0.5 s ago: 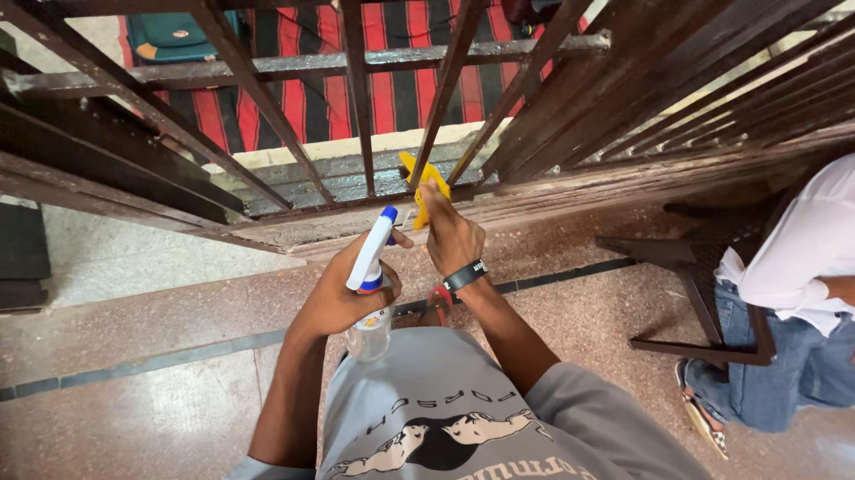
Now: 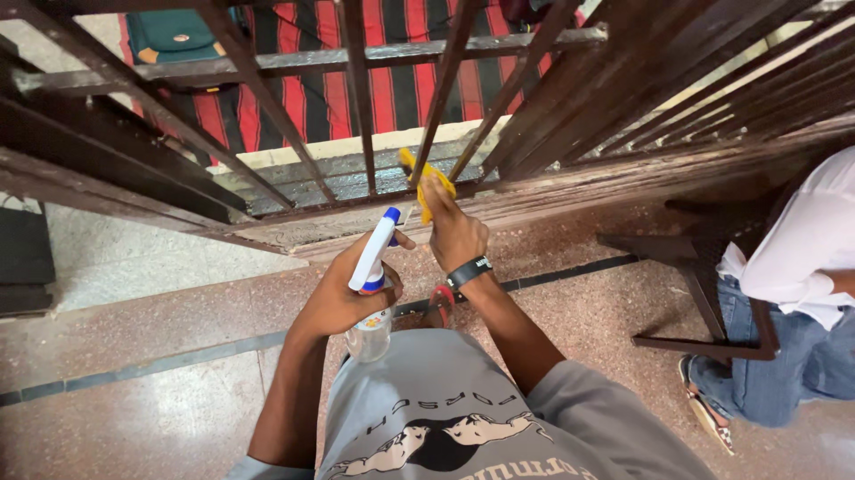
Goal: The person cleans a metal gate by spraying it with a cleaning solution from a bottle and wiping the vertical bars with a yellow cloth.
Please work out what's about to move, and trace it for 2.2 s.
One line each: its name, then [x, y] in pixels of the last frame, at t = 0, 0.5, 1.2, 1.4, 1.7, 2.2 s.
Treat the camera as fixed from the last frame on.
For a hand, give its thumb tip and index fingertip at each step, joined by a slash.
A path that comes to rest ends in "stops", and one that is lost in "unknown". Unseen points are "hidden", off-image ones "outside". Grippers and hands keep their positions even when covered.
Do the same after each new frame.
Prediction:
yellow cloth: [427, 184] [437, 192] [432, 199] [487, 188] [463, 175] [471, 181]
right hand: [444, 218]/[428, 182] [448, 209]/[436, 178] [450, 215]/[441, 185] [486, 200]/[484, 169] [469, 188]/[456, 152] [471, 198]/[464, 166]

